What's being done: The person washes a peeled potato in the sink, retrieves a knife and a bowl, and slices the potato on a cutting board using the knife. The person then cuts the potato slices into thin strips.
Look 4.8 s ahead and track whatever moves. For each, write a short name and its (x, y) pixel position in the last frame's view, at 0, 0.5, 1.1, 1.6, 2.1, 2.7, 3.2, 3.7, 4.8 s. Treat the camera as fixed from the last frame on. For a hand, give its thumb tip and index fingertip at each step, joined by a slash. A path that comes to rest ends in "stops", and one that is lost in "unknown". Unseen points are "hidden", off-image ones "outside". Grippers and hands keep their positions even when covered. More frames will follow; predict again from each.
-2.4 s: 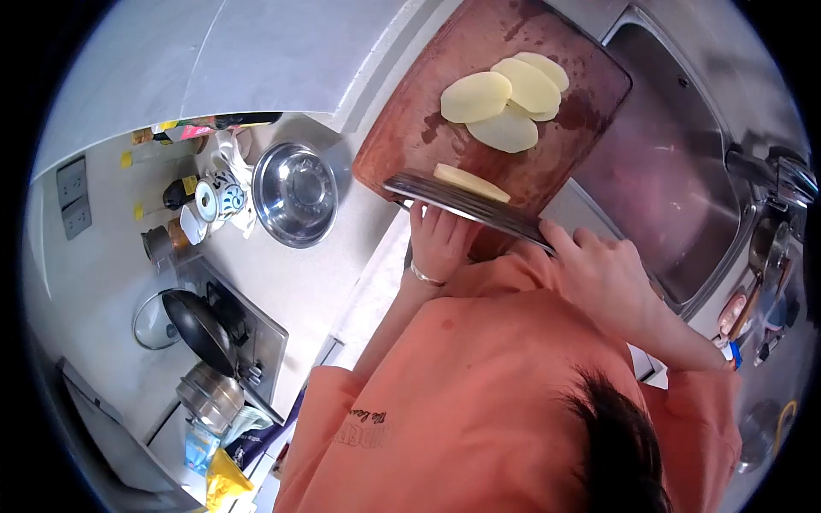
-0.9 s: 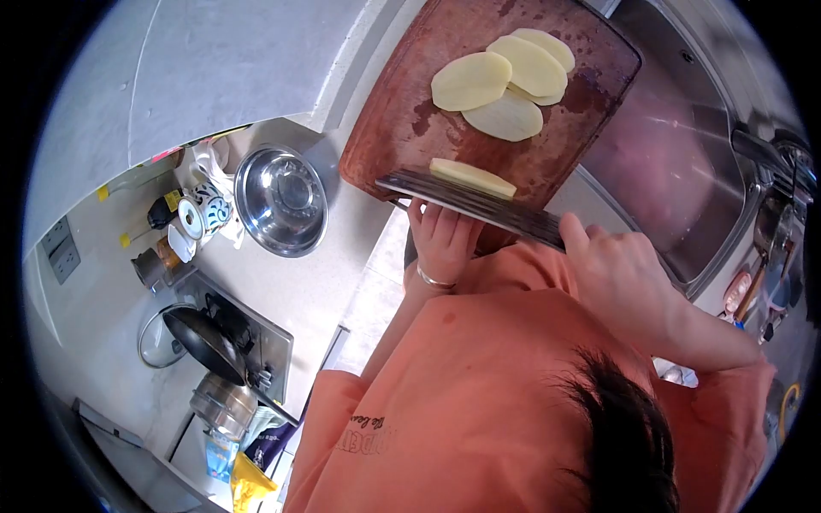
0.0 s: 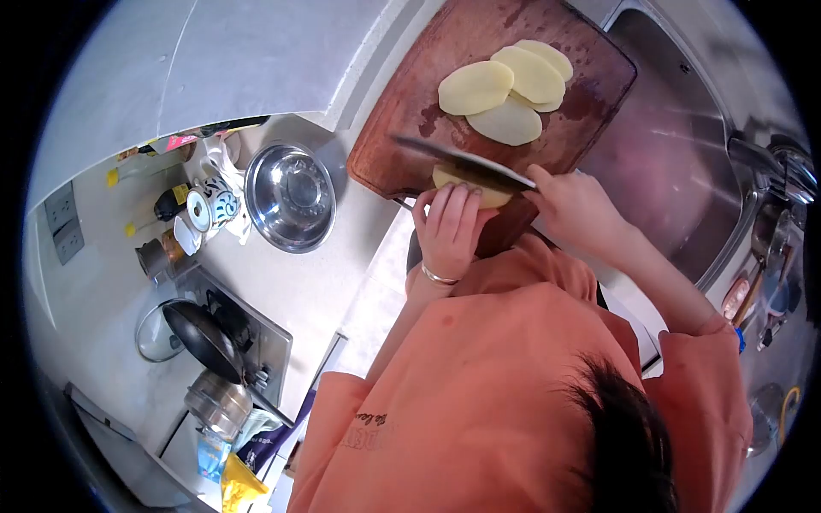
steel cleaver: (464, 164) (517, 128) (466, 205) (465, 215) (477, 207) (480, 204) (466, 200) (464, 206) (507, 133)
oval potato slice: hidden (499, 145) (499, 110) stops
right hand: (539, 199)/(540, 183) (575, 176)/(567, 169) (565, 266)/(556, 228) (578, 280)/(562, 244) (586, 271)/(581, 252) (580, 256)/(586, 245) (557, 242)/(568, 236) (559, 248)/(563, 238) (570, 184)/(553, 138)

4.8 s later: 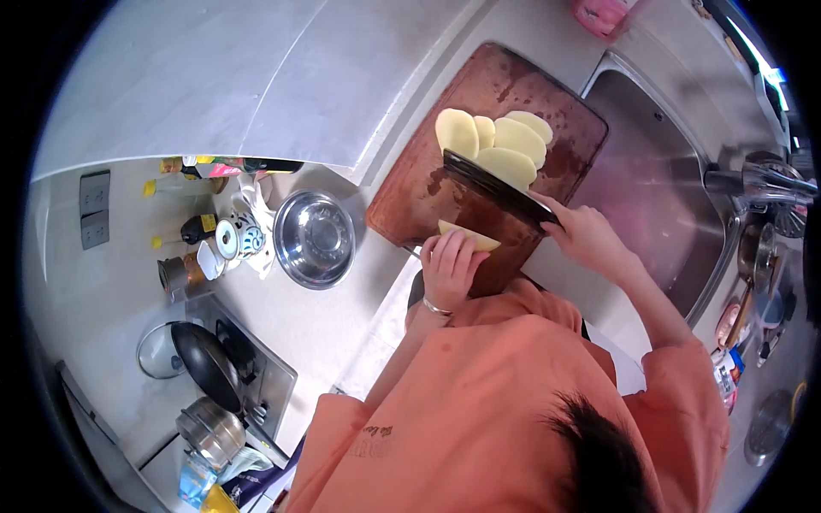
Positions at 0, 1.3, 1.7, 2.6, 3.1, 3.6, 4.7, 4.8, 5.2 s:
steel cleaver: (498, 190) (476, 214) (479, 216) (476, 221) (475, 226) (473, 226) (473, 214) (475, 210) (475, 219)
right hand: (549, 228)/(534, 191) (532, 249)/(519, 227) (531, 248)/(520, 229) (529, 254)/(524, 237) (527, 261)/(522, 242) (524, 264)/(519, 241) (517, 260)/(518, 239) (521, 257)/(524, 236) (521, 257)/(520, 242)

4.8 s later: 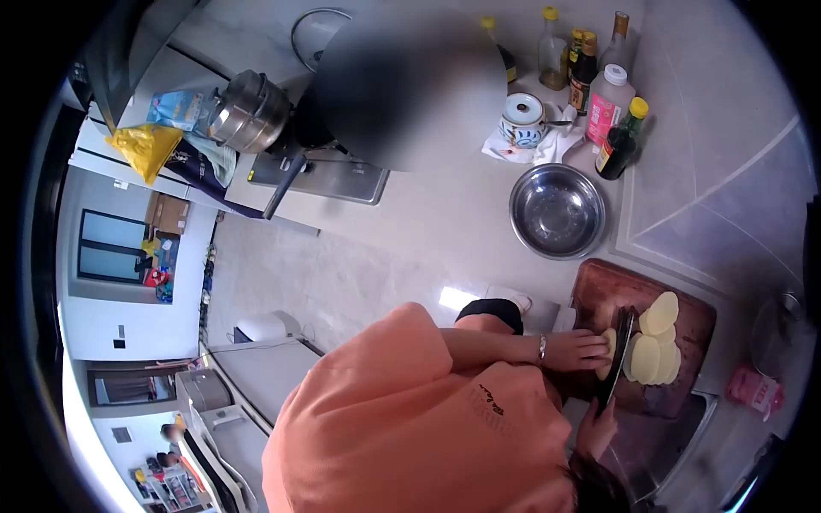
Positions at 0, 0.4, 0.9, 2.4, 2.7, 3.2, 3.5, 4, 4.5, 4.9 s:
steel cleaver: (620, 353) (615, 355) (611, 361) (600, 373) (601, 371) (603, 371) (606, 370) (608, 364) (608, 362) (606, 357)
left hand: (588, 364)/(606, 362) (584, 364)/(601, 361) (589, 366)/(602, 363) (583, 364)/(593, 357) stops
right hand: (596, 400)/(608, 394) (600, 401)/(607, 395) (599, 402)/(608, 396) (588, 448)/(605, 427) (588, 448)/(607, 425) (593, 445)/(604, 430) (598, 441)/(605, 433) (599, 435)/(605, 429) (599, 428)/(605, 425) (595, 420)/(603, 420)

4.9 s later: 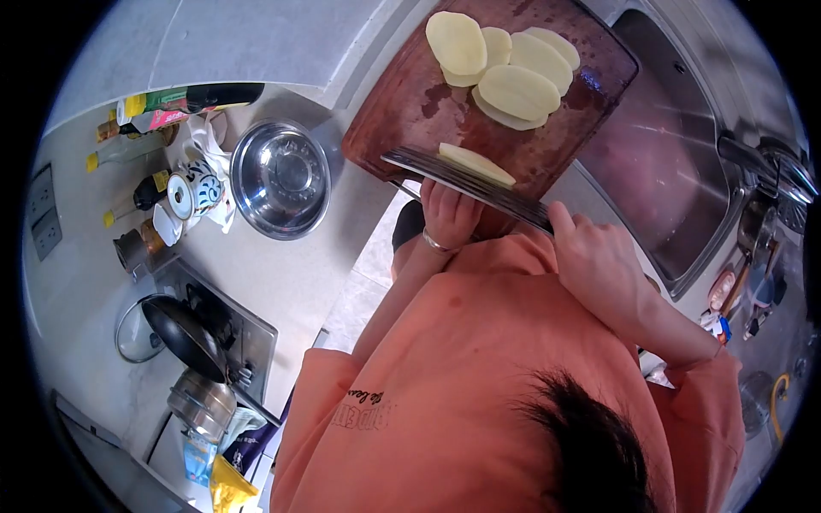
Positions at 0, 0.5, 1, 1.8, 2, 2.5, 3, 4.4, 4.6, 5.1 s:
steel cleaver: (468, 185) (459, 145) (478, 133) (571, 133) (568, 135) (565, 136) (569, 140) (494, 156) (502, 171) (510, 178)
peeled potato chunk: (477, 167) (466, 131) (466, 97) (469, 104) (461, 102) (468, 98) (475, 118) (486, 166) stops
oval potato slice: (520, 91) (542, 51) (559, 2) stops
oval potato slice: hidden (472, 119) (488, 88) (488, 88) (488, 88) (474, 89) (475, 108) hidden hidden hidden
narrow potato sliver: hidden hidden hidden (450, 88) (434, 80) (429, 87) (432, 98) stops
left hand: (483, 191)/(474, 178) (493, 185)/(484, 167) (466, 166)/(448, 153) (458, 94)/(453, 77) (427, 87)/(417, 79) (456, 111)/(426, 84) (480, 138)/(469, 107) (494, 187)/(492, 171) (497, 190)/(494, 174) (502, 186)/(493, 174)
right hand: (557, 240)/(565, 227) (547, 200)/(548, 183) (568, 197)/(574, 183) (610, 206)/(623, 209) (607, 204)/(619, 206) (605, 203)/(617, 206) (608, 207)/(620, 210) (558, 210)/(570, 203) (575, 229)/(589, 224) (587, 242)/(597, 231)

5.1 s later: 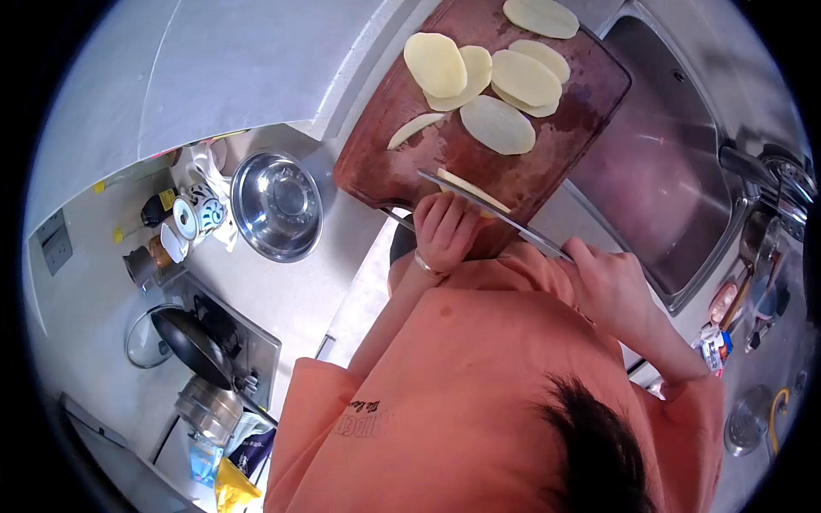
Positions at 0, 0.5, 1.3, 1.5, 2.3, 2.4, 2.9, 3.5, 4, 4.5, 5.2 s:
steel cleaver: (490, 209) (479, 213) (467, 206) (465, 206) (452, 179) (462, 177) (480, 168) (476, 185) (521, 144) (573, 155) (589, 169)
peeled potato chunk: (472, 198) (469, 198) (469, 197) (469, 197) (470, 196) (469, 196) (470, 193) (476, 191) (480, 164) stops
narrow potato sliver: (414, 128) (414, 128) (414, 128) (414, 128) (414, 128) (414, 128) (414, 128) (414, 128) (414, 128) (423, 127) (473, 48)
uneven potato slice: hidden hidden hidden hidden (487, 166) (491, 161) (503, 146) (502, 143) (502, 143) (502, 143) (509, 144)
left hand: (486, 213)/(475, 204) (471, 217)/(472, 208) (474, 215)/(467, 205) (471, 214)/(467, 205) (483, 213)/(470, 203) (482, 213)/(470, 202) (482, 212)/(470, 204) (486, 213)/(468, 200) (484, 201)/(471, 166) (414, 148)/(404, 130) (487, 141)/(471, 124)
right hand: (567, 273)/(578, 262) (571, 275)/(571, 263) (561, 263)/(559, 249) (556, 260)/(557, 248) (520, 217)/(530, 204) (532, 209)/(543, 198) (546, 211)/(559, 205) (542, 232)/(552, 224) (577, 209)/(590, 203) (609, 219)/(622, 225) (618, 233)/(628, 240)

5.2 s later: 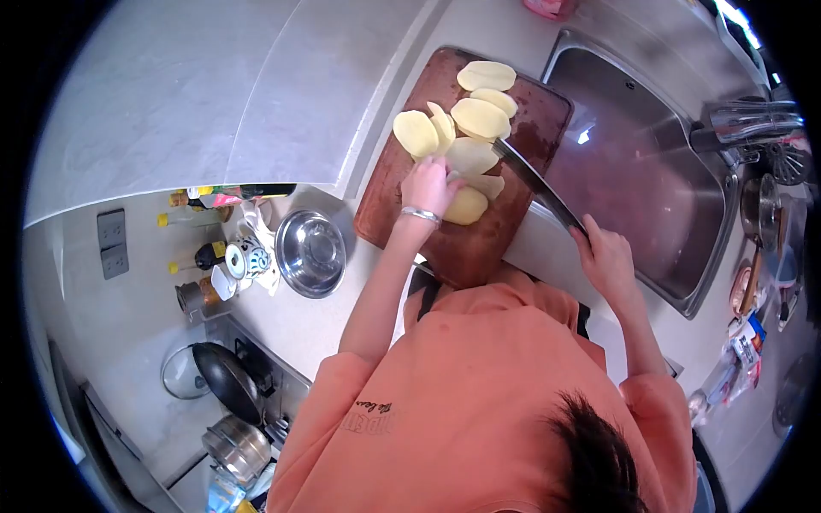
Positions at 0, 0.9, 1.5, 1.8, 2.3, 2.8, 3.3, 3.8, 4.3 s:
steel cleaver: (536, 183) (533, 192) (469, 221) (473, 218) (481, 201) (459, 231) (462, 234) (448, 233) (444, 227)
peeled potato chunk: (463, 205) (463, 205) (463, 234) (463, 233) (463, 231) (462, 232) (462, 229) stops
uneven potato slice: (481, 185) (464, 156) stops
left hand: (460, 185)/(446, 174) (443, 171)/(433, 159) (471, 256)/(461, 229) (472, 252)/(457, 218) (468, 252)/(458, 214) (466, 256)/(458, 233) stops
right hand: (576, 230)/(589, 234) (572, 235)/(585, 239) (528, 246)/(537, 241) (529, 246)/(540, 242) (539, 232)/(548, 226) (528, 263)/(524, 240) (530, 266)/(529, 249) (514, 261)/(518, 248) (508, 256)/(510, 243)

